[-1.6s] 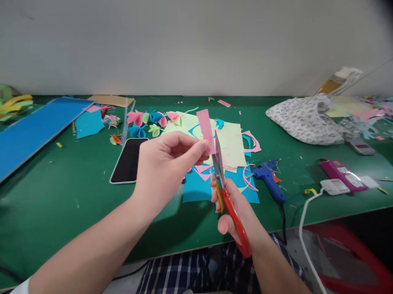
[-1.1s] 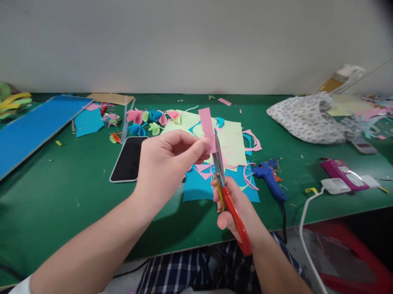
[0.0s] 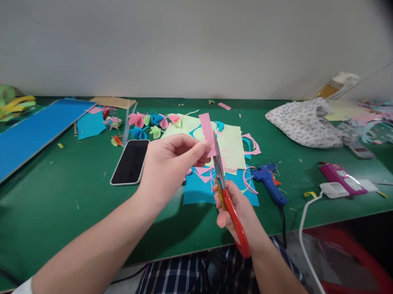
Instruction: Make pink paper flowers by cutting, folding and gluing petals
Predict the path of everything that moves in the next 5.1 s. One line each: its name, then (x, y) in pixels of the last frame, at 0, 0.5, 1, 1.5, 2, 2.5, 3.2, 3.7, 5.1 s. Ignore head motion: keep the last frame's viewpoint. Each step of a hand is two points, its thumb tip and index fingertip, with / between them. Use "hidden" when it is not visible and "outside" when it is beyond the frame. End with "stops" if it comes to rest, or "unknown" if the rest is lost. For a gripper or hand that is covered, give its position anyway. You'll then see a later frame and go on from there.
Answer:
pink paper rectangle: (208, 135) (208, 135) (207, 134) (203, 135) (204, 139) (212, 147) (213, 148) (213, 149) (211, 157)
left hand: (207, 144)/(207, 152) (207, 144)/(207, 152) (208, 144)/(206, 153) (202, 137)/(203, 146) (199, 141)/(200, 150) (206, 150)/(207, 158) (208, 151)/(209, 160) (208, 150)/(208, 159) (205, 147)/(203, 159)
right hand: (215, 199)/(215, 191) (217, 187)/(216, 194) (220, 183)/(218, 194) (210, 213)/(213, 195) (215, 193)/(207, 193) (235, 227)/(210, 194) (229, 223)/(212, 195) (220, 200)/(212, 195) (229, 220)/(209, 197)

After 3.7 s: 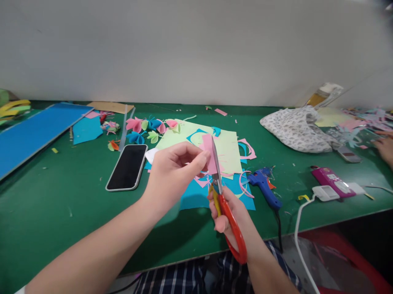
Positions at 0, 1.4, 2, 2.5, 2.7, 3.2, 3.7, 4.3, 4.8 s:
red and yellow handled scissors: (220, 196) (218, 199) (218, 198) (219, 198) (219, 198) (224, 196) (232, 169) (221, 172) (222, 176)
pink paper rectangle: (210, 154) (208, 162) (208, 163) (208, 163) (208, 163) (200, 158) (201, 174) (200, 176) (198, 177)
left hand: (205, 155)/(206, 164) (203, 153)/(200, 164) (203, 153)/(200, 164) (204, 153)/(201, 164) (205, 153)/(201, 164) (196, 149)/(193, 157) (202, 168)/(195, 175) (206, 187)/(206, 184) (203, 209)/(207, 205)
right hand: (217, 204)/(209, 200) (226, 224)/(206, 202) (227, 233)/(208, 203) (218, 227)/(208, 205) (215, 222)/(208, 204) (233, 212)/(214, 199) (224, 175)/(232, 176) (222, 180)/(227, 170) (222, 183)/(227, 175)

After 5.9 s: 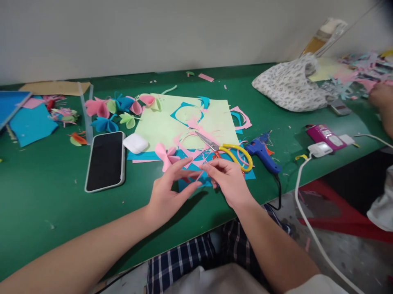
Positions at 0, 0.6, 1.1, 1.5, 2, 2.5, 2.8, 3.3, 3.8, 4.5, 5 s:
thin pink paper sliver: (200, 175) (195, 167) (202, 156) (200, 176) (203, 175) (205, 170) (205, 171) (204, 172) (206, 172) stops
left hand: (197, 184)/(190, 159) (187, 165)/(173, 138) (199, 153)/(199, 157) (205, 166)/(201, 175) (205, 179)/(199, 190) (204, 171)/(204, 179) (202, 173)/(203, 177) stops
right hand: (202, 165)/(203, 170) (200, 171)/(203, 173) (204, 163)/(205, 168) (218, 157)/(211, 151) (205, 169)/(206, 173) (210, 168)/(208, 171) (206, 172)/(207, 171) (204, 175)/(202, 174) (207, 173)/(205, 172) (207, 172)/(208, 174) (209, 171)/(209, 171)

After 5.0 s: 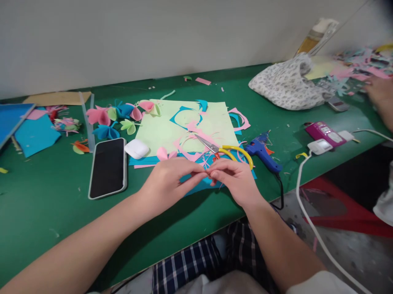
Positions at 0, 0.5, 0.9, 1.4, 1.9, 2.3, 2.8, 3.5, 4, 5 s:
right hand: (209, 173)/(210, 173) (208, 178)/(209, 174) (206, 180)/(207, 175) (208, 174)/(210, 171) stops

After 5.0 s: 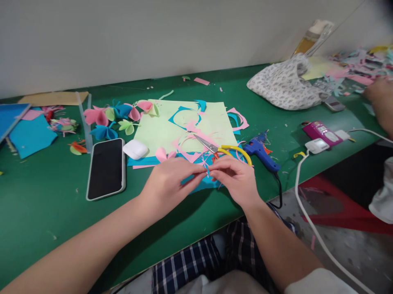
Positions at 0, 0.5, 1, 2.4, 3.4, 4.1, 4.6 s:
thin pink paper sliver: (208, 172) (209, 172) (208, 172) (206, 167) (207, 163) (208, 165) (207, 171)
right hand: (209, 172)/(209, 170) (209, 173)/(212, 170) (208, 174)/(214, 173) (210, 171)/(205, 167) (216, 166)/(209, 160) (213, 167)/(210, 165) (208, 173)/(212, 172)

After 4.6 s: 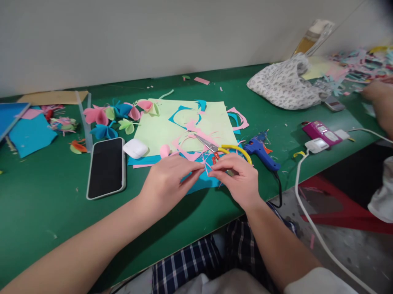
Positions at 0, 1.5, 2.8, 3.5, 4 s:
right hand: (209, 172)/(212, 171) (207, 173)/(211, 172) (209, 171)/(209, 169) (209, 171)/(209, 171) (214, 166)/(210, 163)

